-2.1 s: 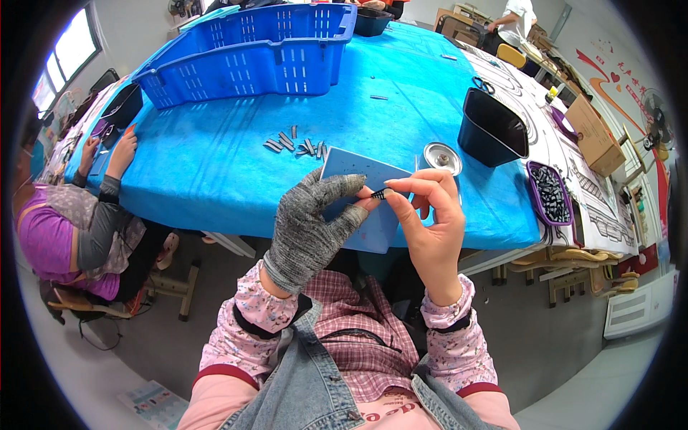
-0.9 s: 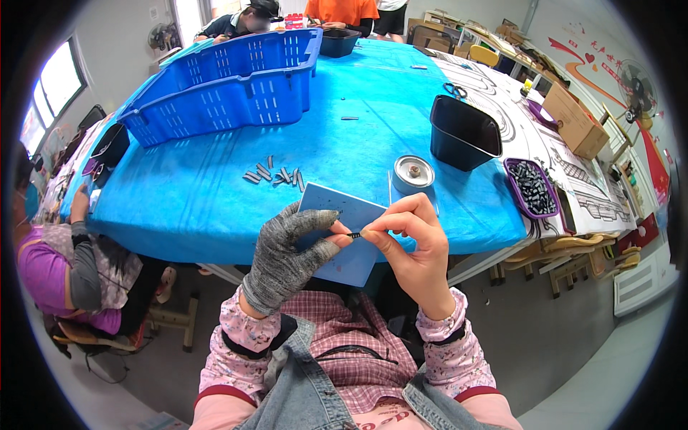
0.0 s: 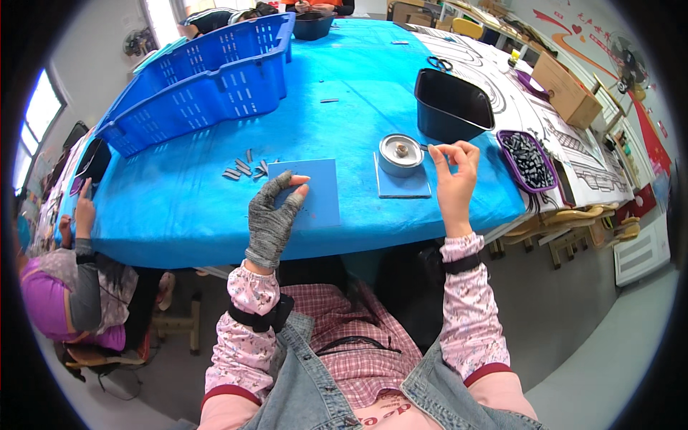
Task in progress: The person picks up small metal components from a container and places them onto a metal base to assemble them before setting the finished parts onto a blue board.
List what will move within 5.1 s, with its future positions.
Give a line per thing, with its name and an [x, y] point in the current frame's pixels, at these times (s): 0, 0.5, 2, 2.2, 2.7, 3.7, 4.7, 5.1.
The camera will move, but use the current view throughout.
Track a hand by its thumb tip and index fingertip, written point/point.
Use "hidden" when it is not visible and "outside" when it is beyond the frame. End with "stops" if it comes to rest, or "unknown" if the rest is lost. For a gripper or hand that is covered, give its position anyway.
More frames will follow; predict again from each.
blue rectangular board: [305, 193] [313, 205] [403, 189] [412, 184] [414, 179] [234, 187] [258, 188] [310, 225]
small dark striped strip: [425, 147] [410, 151] [424, 191] [422, 190] [421, 190] [549, 154] hidden hidden
small dark striped strip: [274, 171] [274, 171] [274, 171] [274, 171] [274, 171] [274, 171] [302, 173] [323, 227]
left hand: [309, 194]/[308, 183] [314, 205]/[311, 191] [401, 191]/[406, 179] [414, 183]/[418, 173] [420, 181]/[420, 173] [227, 194]/[234, 175] [245, 191]/[248, 181] [318, 232]/[315, 218]
right hand: [433, 152]/[439, 154] [419, 155]/[424, 154] [436, 192]/[440, 195] [433, 190]/[437, 192] [431, 191]/[436, 192] [559, 158]/[557, 154] [311, 180]/[316, 175] [333, 235]/[340, 229]

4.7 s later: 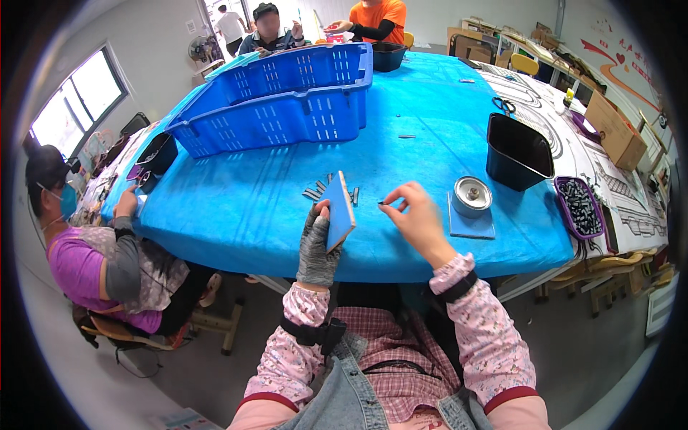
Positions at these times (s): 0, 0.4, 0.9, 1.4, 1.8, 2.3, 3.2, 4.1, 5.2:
blue rectangular board: [338, 211] [389, 252] [400, 265] [402, 260] [389, 251] [371, 238] [374, 237] [481, 223] [307, 206]
small dark striped strip: [382, 203] [404, 255] [412, 267] [416, 259] [478, 214] [476, 190] [480, 188] [486, 230] [583, 194]
left hand: [325, 212]/[327, 203] [396, 260]/[395, 246] [404, 274]/[402, 256] [406, 269]/[402, 251] [397, 254]/[397, 244] [374, 235]/[371, 228] [376, 235]/[375, 228] [483, 223]/[487, 215] [301, 212]/[310, 197]
right hand: [387, 210]/[392, 206] [411, 263]/[417, 259] [424, 272]/[427, 267] [428, 266]/[432, 262] [483, 215]/[485, 216] [486, 194]/[490, 193] [488, 196]/[492, 194] [492, 232]/[496, 234] [587, 198]/[588, 200]

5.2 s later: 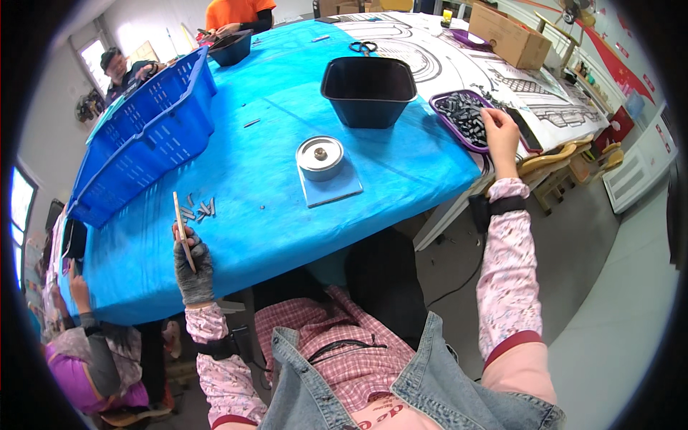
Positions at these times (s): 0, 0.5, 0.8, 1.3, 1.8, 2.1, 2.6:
blue rectangular board: [184, 231] [182, 242] [189, 236] [200, 235] [269, 283] stops
small dark striped strip: [213, 206] [213, 206] [219, 201] [220, 200] [268, 281] stops
left hand: [180, 240]/[185, 222] [178, 249]/[180, 232] [184, 242]/[187, 230] [189, 242]/[191, 230] [279, 295]/[269, 279] [274, 289]/[267, 278] [272, 286]/[267, 277]
right hand: [486, 111]/[489, 113] [286, 204]/[282, 193] [224, 199]/[227, 192] [227, 192]/[234, 194] [280, 282]/[275, 270] [279, 288]/[274, 277] [282, 284]/[279, 276]

